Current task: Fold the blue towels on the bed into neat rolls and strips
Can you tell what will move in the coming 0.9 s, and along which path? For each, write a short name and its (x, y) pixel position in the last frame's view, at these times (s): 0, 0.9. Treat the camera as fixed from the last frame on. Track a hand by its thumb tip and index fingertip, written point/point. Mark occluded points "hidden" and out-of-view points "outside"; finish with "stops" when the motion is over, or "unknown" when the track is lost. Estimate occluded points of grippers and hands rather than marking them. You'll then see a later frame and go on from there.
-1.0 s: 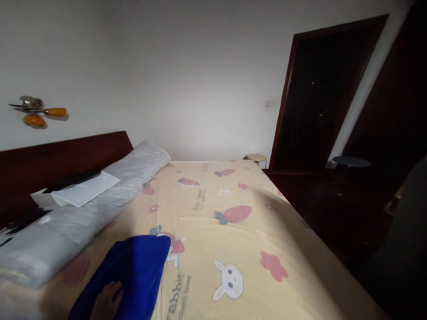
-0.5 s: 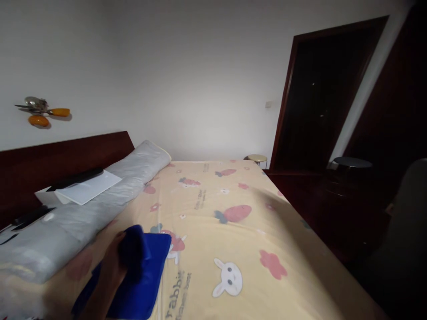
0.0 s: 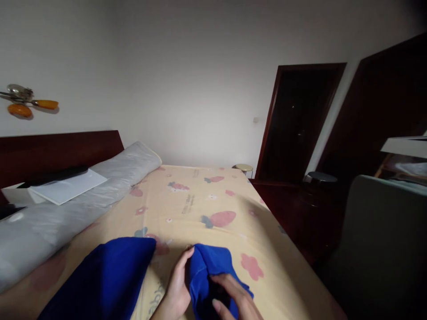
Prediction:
blue towel: (213, 278) (211, 292)
left hand: (194, 249)/(194, 245) (209, 274)/(203, 282)
right hand: (215, 304)/(210, 280) (214, 291)/(210, 296)

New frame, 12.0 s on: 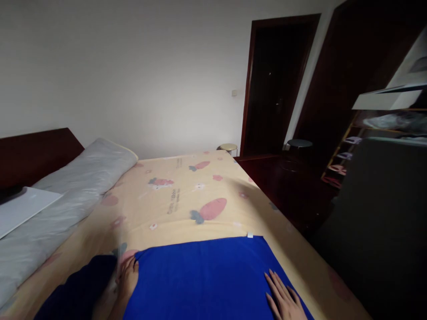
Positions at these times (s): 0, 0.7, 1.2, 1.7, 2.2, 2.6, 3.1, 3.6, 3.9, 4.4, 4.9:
left hand: (134, 261)/(137, 255) (199, 263)/(200, 248) (141, 265)/(137, 255) (196, 258)/(198, 243) (158, 259)/(153, 248) (200, 276)/(201, 259) (141, 317)/(138, 295) (152, 311)/(152, 290) (198, 302)/(201, 279) (200, 309)/(204, 286) (201, 310)/(204, 286)
right hand: (266, 296)/(265, 274) (204, 267)/(204, 252) (254, 250)/(257, 236) (216, 252)/(213, 238) (251, 251)/(253, 238) (219, 269)/(219, 252) (273, 300)/(276, 278) (262, 296)/(271, 276) (207, 300)/(203, 278) (206, 307)/(202, 285) (205, 308)/(203, 286)

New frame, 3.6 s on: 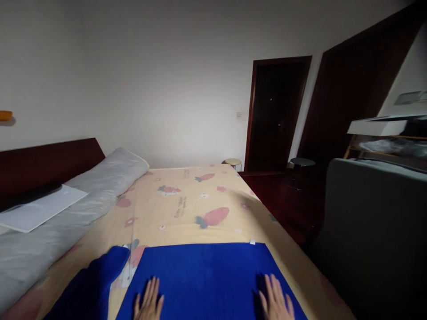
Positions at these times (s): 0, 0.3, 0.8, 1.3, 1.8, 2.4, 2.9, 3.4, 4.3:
left hand: (159, 300)/(159, 282) (200, 299)/(203, 278) (201, 307)/(205, 285) (202, 308)/(205, 285) (201, 306)/(205, 285) (185, 311)/(191, 282) (138, 316)/(138, 296) (159, 311)/(163, 285) (163, 294)/(169, 270)
right hand: (258, 297)/(266, 277) (208, 297)/(205, 277) (206, 304)/(204, 285) (205, 304)/(204, 285) (206, 304)/(204, 284) (222, 302)/(219, 280) (276, 308)/(278, 287) (248, 305)/(244, 282) (252, 299)/(246, 275)

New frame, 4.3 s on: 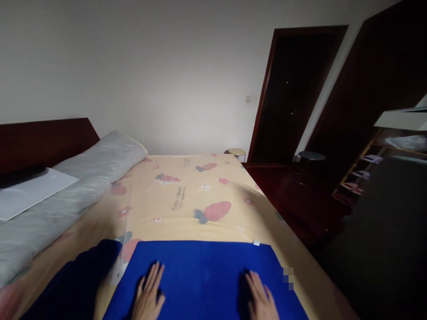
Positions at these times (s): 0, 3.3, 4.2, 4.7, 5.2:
blue towel: (204, 284) (211, 260) (192, 252) (202, 273) (203, 293)
left hand: (155, 293)/(163, 268) (158, 210)/(160, 205) (147, 199)/(146, 204) (157, 318)/(156, 314) outside
right hand: (252, 304)/(247, 276) (285, 265)/(274, 248) (241, 207)/(238, 208) (259, 309)/(252, 312) outside

